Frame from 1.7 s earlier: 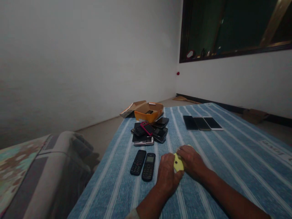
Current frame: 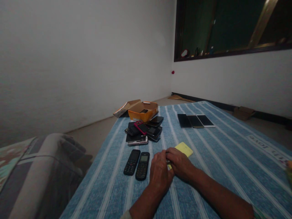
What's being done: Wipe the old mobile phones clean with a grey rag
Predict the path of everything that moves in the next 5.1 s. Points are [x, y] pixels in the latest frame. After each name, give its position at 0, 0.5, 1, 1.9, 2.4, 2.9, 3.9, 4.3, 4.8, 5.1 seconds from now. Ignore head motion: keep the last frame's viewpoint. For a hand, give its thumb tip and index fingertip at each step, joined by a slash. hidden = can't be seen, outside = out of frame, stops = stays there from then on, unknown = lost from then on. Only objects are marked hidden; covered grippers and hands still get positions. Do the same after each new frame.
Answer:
right hand: [168, 159]/[164, 161] [167, 160]/[163, 163] [167, 161]/[163, 162] [168, 160]/[164, 163] [168, 159]/[163, 161] [168, 160]/[163, 161] [171, 158]/[162, 150] [168, 159]/[160, 153] [171, 159]/[163, 147] [169, 159]/[162, 151]

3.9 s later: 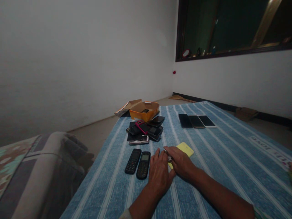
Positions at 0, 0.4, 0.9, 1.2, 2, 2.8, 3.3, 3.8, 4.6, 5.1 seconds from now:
left hand: [173, 168]/[170, 151] [171, 168]/[165, 154] [172, 169]/[171, 152] [172, 168]/[168, 152] [172, 169]/[169, 152] [171, 169]/[168, 152] [170, 168]/[167, 155] [171, 167]/[166, 153] [172, 168]/[164, 152] [170, 167]/[163, 153]
right hand: [172, 158]/[163, 150] [169, 159]/[161, 152] [171, 159]/[163, 147] [170, 159]/[163, 150] [171, 159]/[162, 152] [170, 159]/[162, 151] [169, 158]/[163, 153] [170, 158]/[163, 155] [167, 159]/[162, 155] [168, 157]/[167, 159]

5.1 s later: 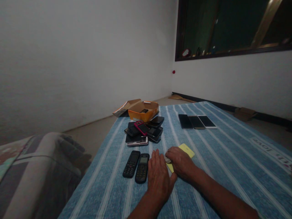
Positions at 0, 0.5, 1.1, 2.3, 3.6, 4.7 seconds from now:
right hand: [168, 159]/[167, 162] [166, 160]/[164, 162] [166, 160]/[165, 161] [173, 155]/[171, 157] [164, 164]/[163, 165] [166, 162]/[163, 164]

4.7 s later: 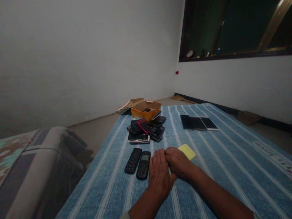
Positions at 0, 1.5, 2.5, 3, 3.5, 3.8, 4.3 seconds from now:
right hand: [166, 161]/[163, 162] [164, 158]/[163, 160] [163, 153]/[163, 156] [162, 155]/[163, 158] [162, 155]/[163, 157] [164, 152]/[163, 155] [164, 156]/[164, 158]

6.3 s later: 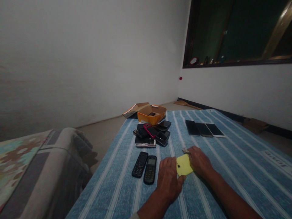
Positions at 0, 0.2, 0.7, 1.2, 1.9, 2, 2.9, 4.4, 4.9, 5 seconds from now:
grey rag: [186, 151] [183, 152] [176, 154] [184, 151] [181, 151] [182, 151] [186, 147] [174, 155] [175, 157] [179, 157]
left hand: [181, 177]/[179, 163] [182, 178]/[179, 162] [178, 177]/[176, 155] [179, 178]/[178, 158] [180, 177]/[180, 160] [179, 177]/[179, 159] [179, 177]/[179, 160] [179, 176]/[179, 164] stops
right hand: [190, 153]/[187, 155] [187, 155]/[184, 156] [179, 157]/[174, 155] [188, 152]/[184, 153] [185, 154]/[181, 153] [180, 158]/[176, 159] [191, 151]/[185, 147] [179, 160]/[174, 158] [179, 168]/[170, 162] [183, 166]/[175, 159]

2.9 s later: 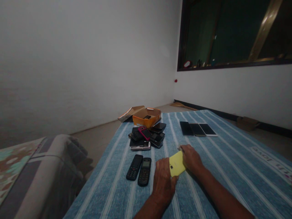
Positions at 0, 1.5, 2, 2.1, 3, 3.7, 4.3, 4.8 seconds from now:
grey rag: [180, 148] [168, 156] [169, 158] [173, 158] [183, 155] [186, 158] [175, 168] [172, 173]
left hand: [173, 178]/[172, 161] [173, 177]/[172, 165] [172, 178]/[172, 165] [173, 178]/[172, 165] [174, 178]/[171, 165] [175, 178]/[172, 167] [175, 180]/[173, 164] [177, 186]/[170, 159]
right hand: [185, 152]/[179, 148] [173, 162]/[168, 160] [173, 169]/[165, 164] [177, 167]/[169, 161] [188, 167]/[179, 157] [193, 164]/[183, 156] [181, 173]/[171, 170] [173, 178]/[165, 178]

